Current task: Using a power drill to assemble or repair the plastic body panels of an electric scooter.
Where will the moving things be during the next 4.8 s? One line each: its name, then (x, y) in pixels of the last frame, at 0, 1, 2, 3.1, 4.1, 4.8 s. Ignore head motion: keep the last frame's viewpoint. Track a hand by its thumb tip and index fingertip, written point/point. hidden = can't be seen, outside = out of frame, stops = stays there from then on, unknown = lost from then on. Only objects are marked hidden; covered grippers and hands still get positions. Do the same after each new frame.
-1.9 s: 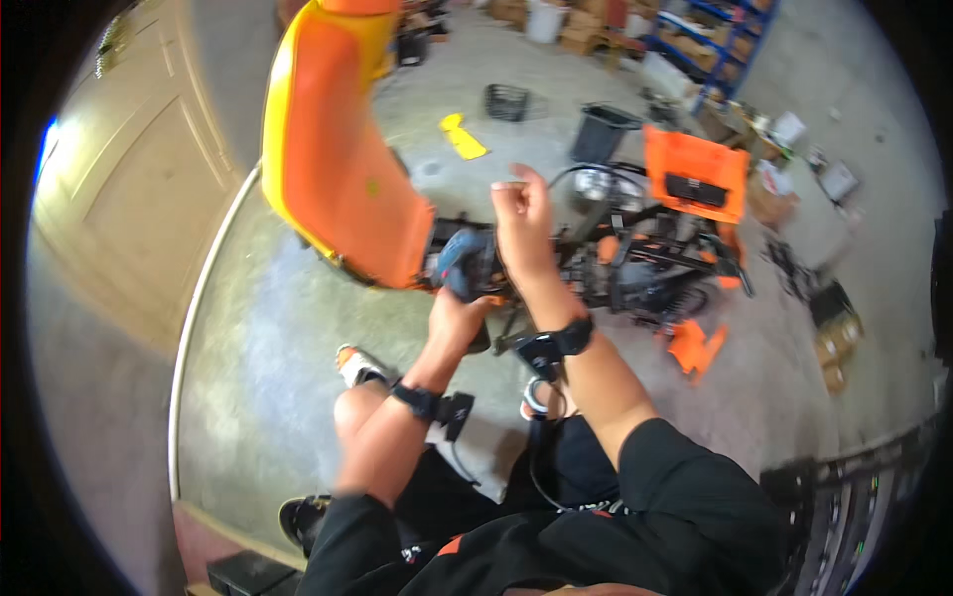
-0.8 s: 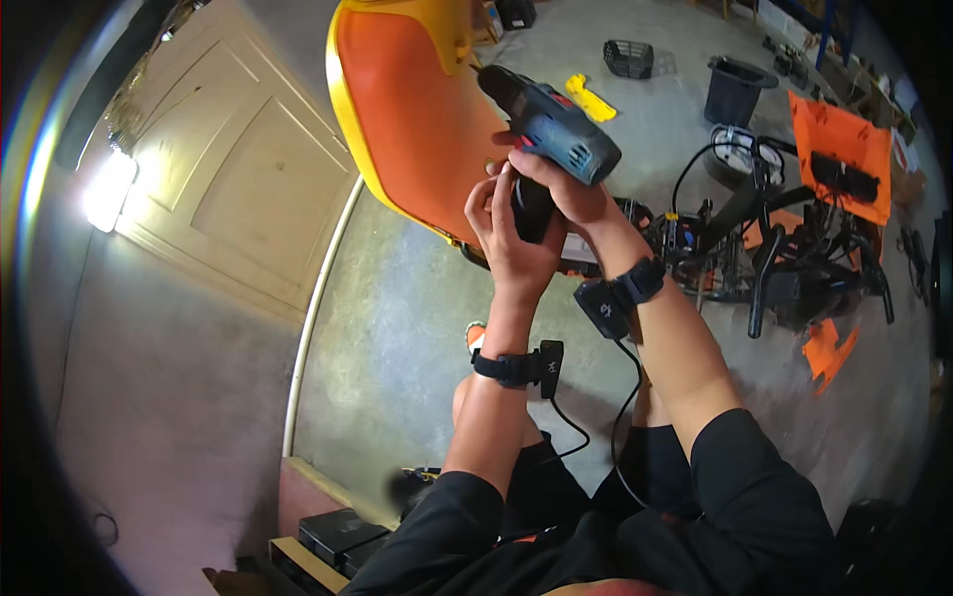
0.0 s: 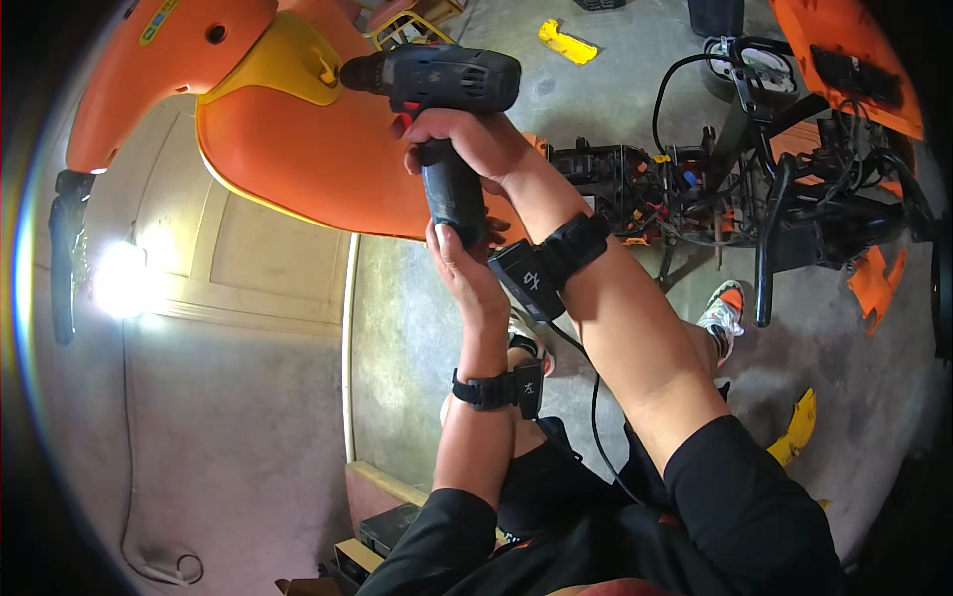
blue and black cordless drill: (444, 101) (442, 93) (428, 86) (439, 79) (432, 83) (412, 99)
left hand: (440, 226)/(458, 206) (430, 224)/(468, 211) (454, 228)/(473, 214) (304, 86)/(323, 58) (313, 77)/(323, 55) (306, 85)/(321, 58)
right hand: (415, 130)/(405, 114) (409, 123)/(400, 121) (404, 124)/(401, 118) (414, 106)/(401, 103) (401, 116)/(400, 105) (395, 119)/(388, 102)

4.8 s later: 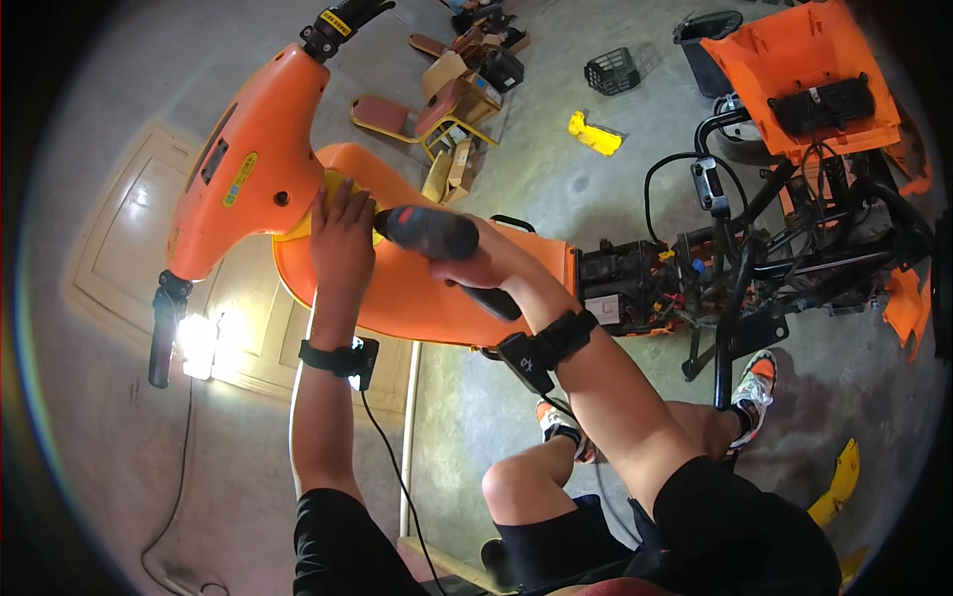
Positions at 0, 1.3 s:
blue and black cordless drill: (439, 241) (591, 251)
left hand: (361, 224)/(370, 201) outside/(472, 595)
right hand: (428, 260)/(422, 244) (592, 256)/(582, 266)

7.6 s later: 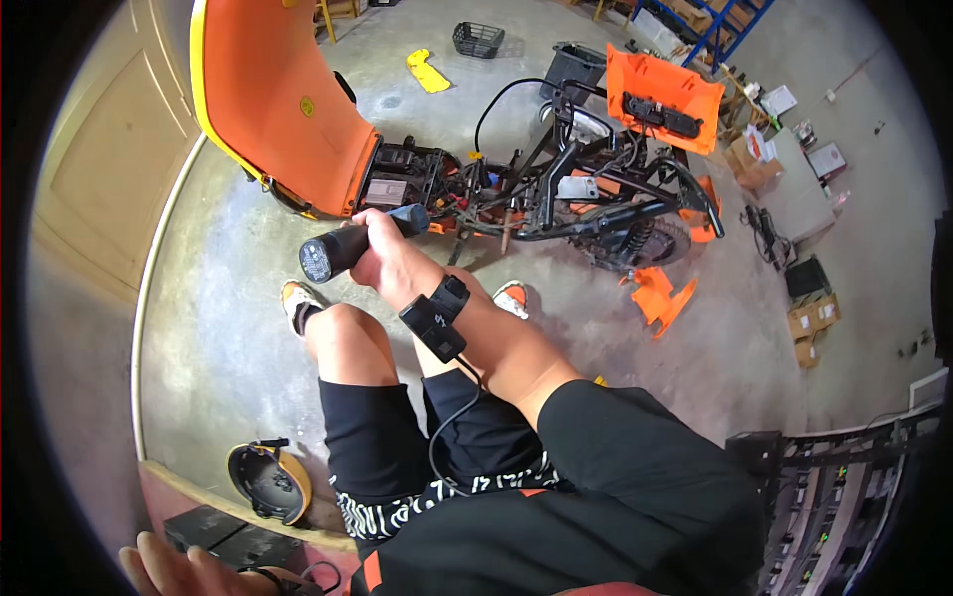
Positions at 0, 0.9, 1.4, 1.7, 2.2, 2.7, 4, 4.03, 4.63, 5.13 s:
blue and black cordless drill: (362, 241) (340, 251) (591, 349) (575, 363) (538, 331) (507, 344) (527, 351) stops
right hand: (353, 215)/(347, 221) (326, 249)/(322, 256) (576, 372)/(587, 356) (567, 375)/(571, 371) (533, 363)/(540, 342) (512, 361)/(523, 333) (706, 141)/(712, 133) (716, 128)/(729, 127) (700, 138)/(695, 142) (686, 138)/(693, 147)

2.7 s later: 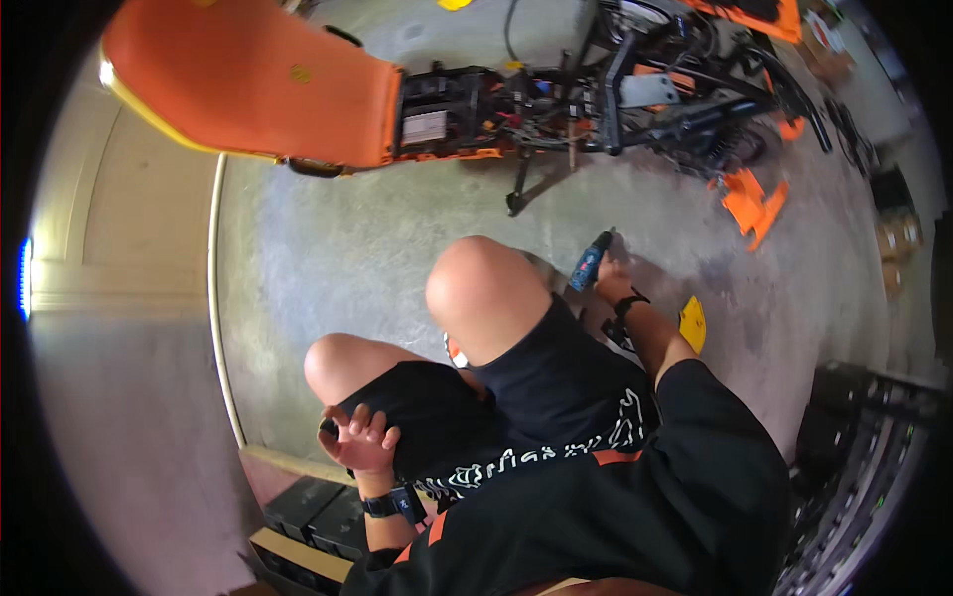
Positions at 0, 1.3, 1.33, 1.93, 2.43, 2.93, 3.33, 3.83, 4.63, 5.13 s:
blue and black cordless drill: (593, 265) (613, 289) stops
orange tail panel with black metal rack: (749, 15) (749, 15) (749, 15) outside outside (709, 7) (706, 19) (711, 27) (708, 15) (721, 8)
left hand: (319, 436)/(324, 412) (338, 424)/(345, 406) (339, 423)/(346, 405) (347, 419)/(352, 404) (348, 423)/(355, 409) (334, 424)/(345, 402) stops
right hand: (600, 283)/(608, 251) (793, 28)/(796, 18) (800, 12)/(811, 13) (775, 22)/(769, 27) (761, 22)/(769, 33) (751, 20)/(759, 20) (756, 21)/(748, 15) (756, 25)/(753, 24) (765, 24)/(757, 15) (774, 28)/(771, 29)

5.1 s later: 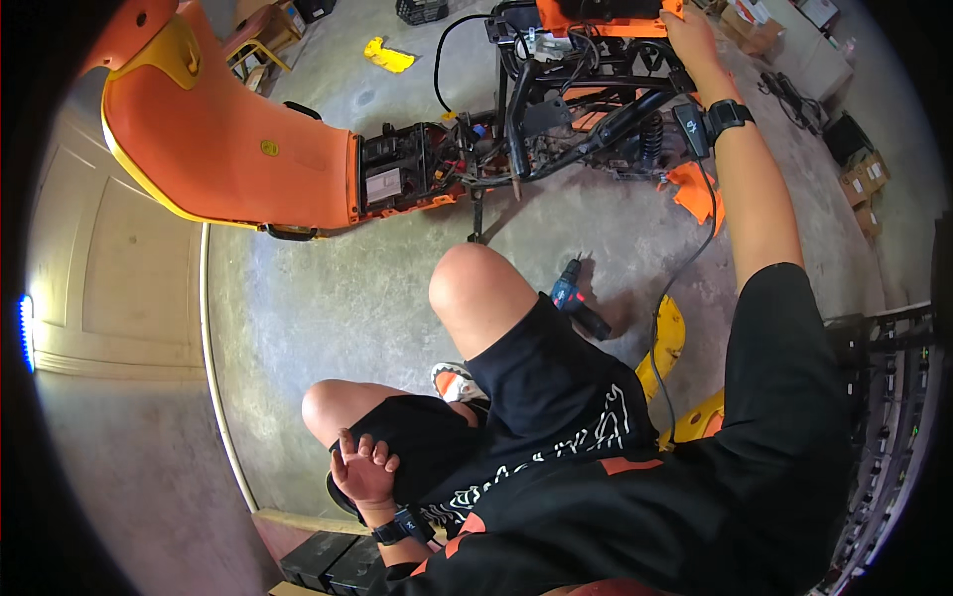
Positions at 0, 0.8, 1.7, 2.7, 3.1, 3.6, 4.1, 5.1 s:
orange tail panel with black metal rack: (610, 16) (614, 17) (616, 28) outside (621, 4) (627, 5) outside (719, 32)
right hand: (669, 17)/(670, 19) (666, 13)/(673, 14) (669, 18)/(668, 22) (671, 24)/(685, 40) (677, 37)/(690, 54) (677, 42)/(692, 53) (687, 23)/(698, 31) (797, 87)/(799, 96)

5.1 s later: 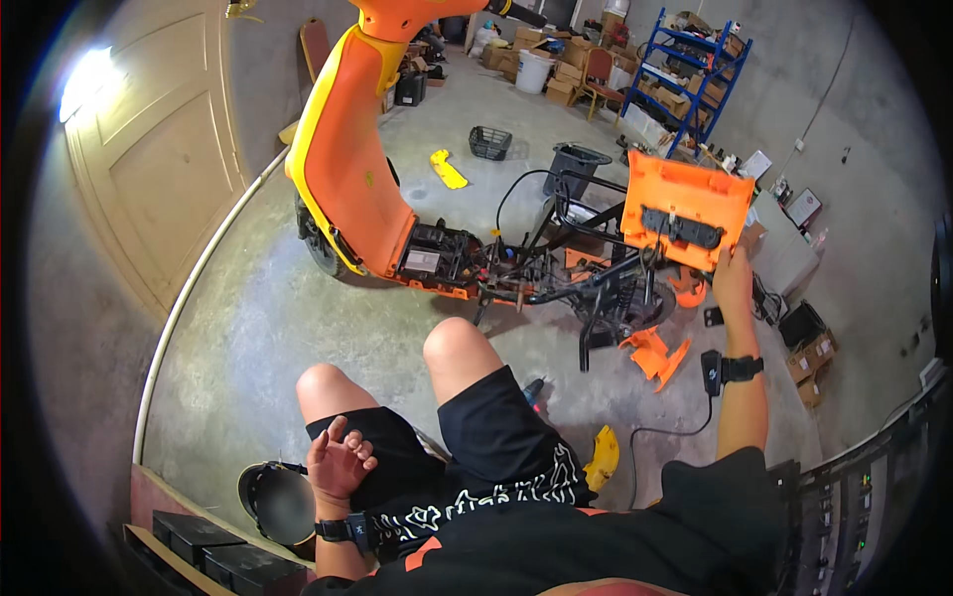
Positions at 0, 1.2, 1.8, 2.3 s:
orange tail panel with black metal rack: (683, 213) (686, 337) (702, 263) (681, 227)
left hand: (321, 434)/(340, 416) (326, 436)/(345, 421) (342, 413)/(362, 400) (357, 402)/(381, 394)
right hand: (726, 247)/(729, 255) (710, 353)/(701, 363) (726, 283)/(728, 290) (709, 238)/(714, 240)

